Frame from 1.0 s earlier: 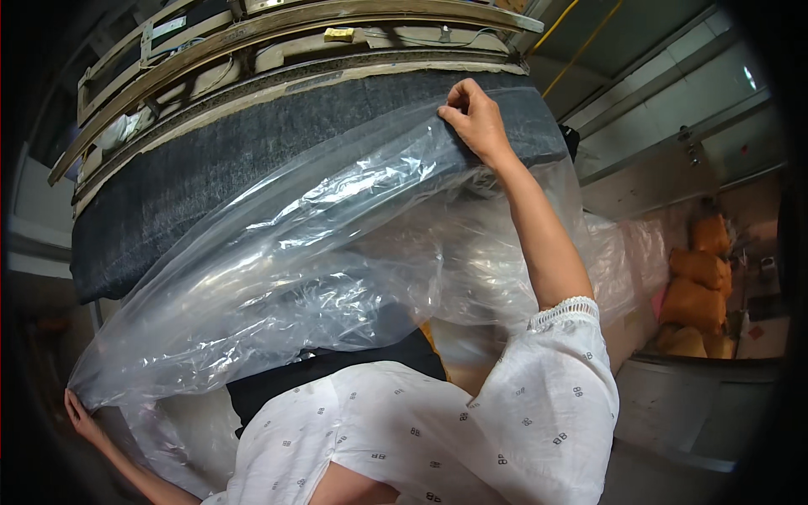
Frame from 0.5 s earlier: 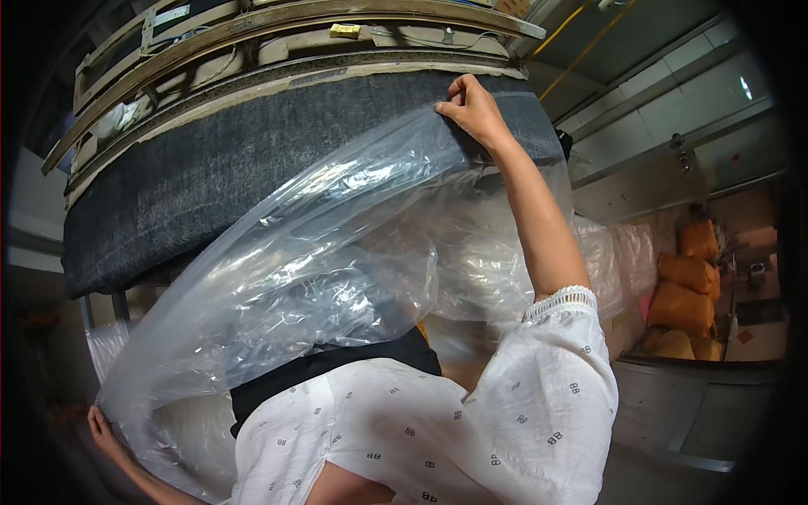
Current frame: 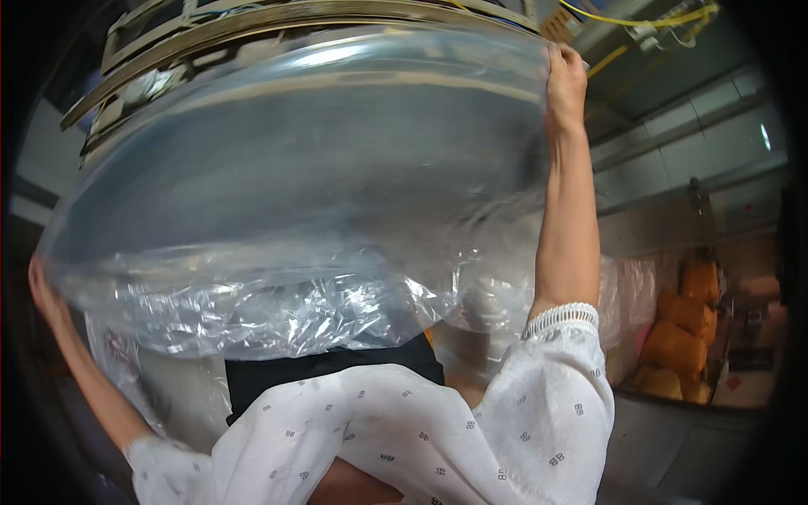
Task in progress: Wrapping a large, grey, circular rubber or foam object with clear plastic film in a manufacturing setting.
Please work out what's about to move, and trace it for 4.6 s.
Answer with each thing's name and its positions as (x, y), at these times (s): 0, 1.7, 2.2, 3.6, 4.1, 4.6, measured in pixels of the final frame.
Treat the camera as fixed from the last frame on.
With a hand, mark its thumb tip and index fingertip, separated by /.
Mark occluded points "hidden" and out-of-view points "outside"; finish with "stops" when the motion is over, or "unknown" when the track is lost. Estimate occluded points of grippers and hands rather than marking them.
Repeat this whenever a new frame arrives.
large clear plastic sheet: (303, 196) (310, 199) (367, 244) (376, 251) (383, 204) (344, 216)
right hand: (555, 53)/(553, 52) (493, 110)/(490, 108) (464, 150)/(460, 133) (586, 266)/(589, 262) (568, 134)/(580, 122) (548, 125)/(558, 117)

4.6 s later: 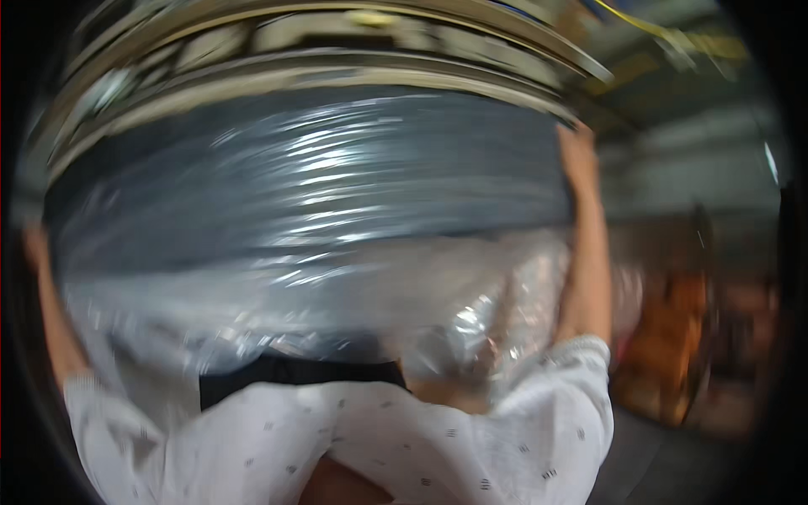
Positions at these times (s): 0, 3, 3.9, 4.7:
large clear plastic sheet: hidden (274, 257) (240, 288) (261, 251)
left hand: (35, 222)/(32, 220) (67, 201)/(65, 201) unknown
right hand: (558, 134)/(571, 125) (490, 270)/(487, 264) (453, 241)/(442, 251) (475, 119)/(479, 117)

